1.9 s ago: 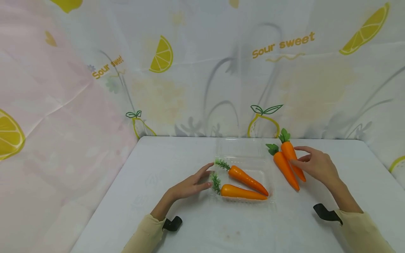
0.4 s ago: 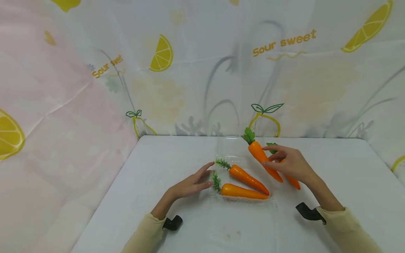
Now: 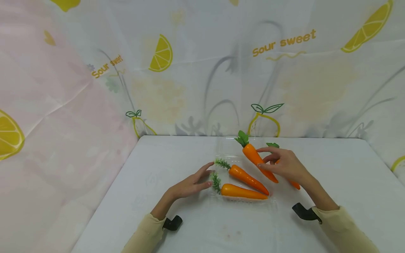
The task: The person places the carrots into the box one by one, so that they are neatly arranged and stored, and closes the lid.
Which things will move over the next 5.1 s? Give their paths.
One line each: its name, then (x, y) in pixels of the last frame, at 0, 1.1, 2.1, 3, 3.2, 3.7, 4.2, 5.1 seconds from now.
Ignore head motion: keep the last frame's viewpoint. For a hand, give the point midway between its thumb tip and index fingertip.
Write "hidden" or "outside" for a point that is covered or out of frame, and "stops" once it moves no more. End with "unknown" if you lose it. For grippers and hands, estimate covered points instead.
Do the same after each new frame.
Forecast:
orange toy carrot with broad leaves: (257, 160) (246, 168) (243, 174) stops
right hand: (256, 160) (244, 169) (241, 175) (243, 173) (246, 170) (255, 164) (263, 161) (274, 162)

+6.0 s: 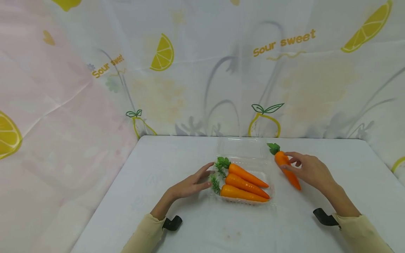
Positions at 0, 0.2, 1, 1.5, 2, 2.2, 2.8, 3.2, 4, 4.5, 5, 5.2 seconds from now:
orange toy carrot with broad leaves: (287, 168) (287, 168) (287, 167) (289, 167) (289, 164) (289, 164) (281, 163) (271, 163) (256, 167) (249, 172) (244, 176) (242, 178)
right hand: (281, 163) (282, 163) (284, 165) (286, 166) (285, 164) (284, 162) (276, 160) (268, 160) (252, 166) (246, 171) (240, 176) (240, 179)

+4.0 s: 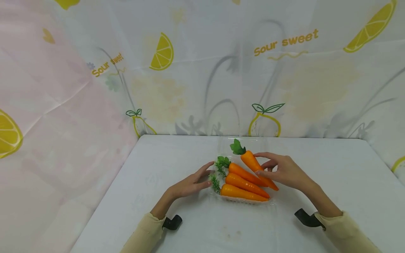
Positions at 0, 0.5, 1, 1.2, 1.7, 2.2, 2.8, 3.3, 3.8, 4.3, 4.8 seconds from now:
orange toy carrot with broad leaves: (256, 168) (250, 173) (244, 177) (243, 178) (242, 182) (241, 184) (245, 185) stops
right hand: (253, 166) (246, 171) (241, 177) (241, 179) (241, 185) (242, 187) (249, 178) (260, 173) (265, 174) stops

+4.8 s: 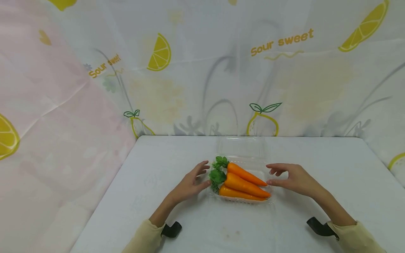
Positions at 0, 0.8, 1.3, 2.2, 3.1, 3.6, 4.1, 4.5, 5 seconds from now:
left hand: (207, 173) (212, 186) (212, 190) (213, 173) (215, 180) (206, 171) (205, 163) (203, 150) (209, 147)
right hand: (264, 176) (264, 176) (264, 175) (264, 175) (264, 175) (264, 175) (265, 174) (267, 161) (267, 148)

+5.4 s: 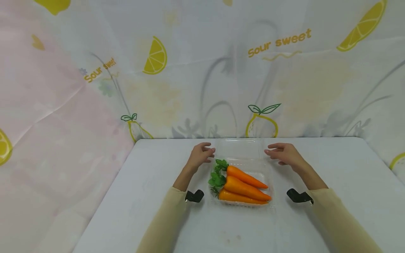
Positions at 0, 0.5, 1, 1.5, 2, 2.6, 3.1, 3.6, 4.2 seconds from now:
clear plastic box with hinged lid: (240, 174) (240, 173) (240, 168) (241, 170) (241, 178) (241, 182) (241, 183) (241, 183) hidden
left hand: (210, 147) (211, 148) (209, 144) (207, 148) (205, 161) (205, 176) (204, 188) (204, 192) unknown
right hand: (263, 150) (262, 150) (264, 145) (269, 150) (271, 167) (274, 186) (273, 197) (271, 198) unknown

